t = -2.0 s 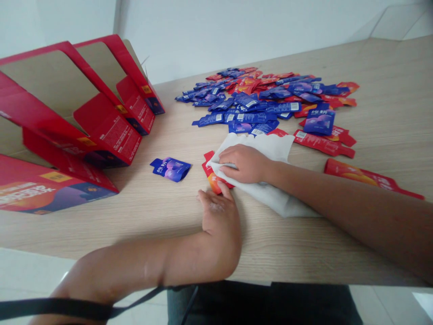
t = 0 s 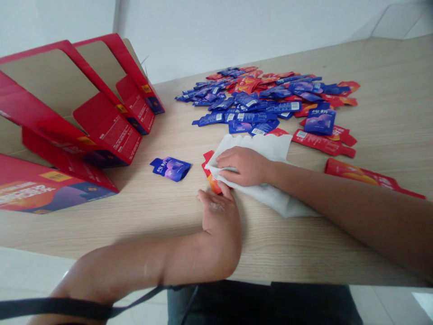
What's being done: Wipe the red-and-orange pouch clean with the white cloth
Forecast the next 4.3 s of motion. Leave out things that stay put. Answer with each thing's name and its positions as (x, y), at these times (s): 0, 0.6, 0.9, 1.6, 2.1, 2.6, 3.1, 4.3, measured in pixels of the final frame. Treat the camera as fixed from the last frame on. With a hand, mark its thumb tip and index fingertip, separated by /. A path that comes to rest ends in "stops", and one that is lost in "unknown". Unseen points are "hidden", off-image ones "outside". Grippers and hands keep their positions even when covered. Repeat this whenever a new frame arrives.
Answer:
right hand: (221, 174)/(224, 176) (222, 169)/(222, 171) (221, 174)/(222, 176) (221, 175)/(223, 176) (222, 172)/(222, 174) (222, 167)/(218, 167) (221, 171)/(220, 172) (221, 174)/(224, 176)

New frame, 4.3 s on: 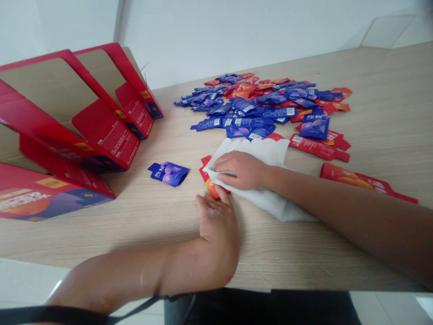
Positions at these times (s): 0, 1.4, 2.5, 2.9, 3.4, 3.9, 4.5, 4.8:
right hand: (219, 179)/(222, 180) (219, 174)/(219, 176) (219, 173)/(221, 176) (220, 176)/(223, 178) (219, 172)/(223, 176) (219, 171)/(222, 173) (220, 170)/(221, 172) (220, 174)/(221, 177)

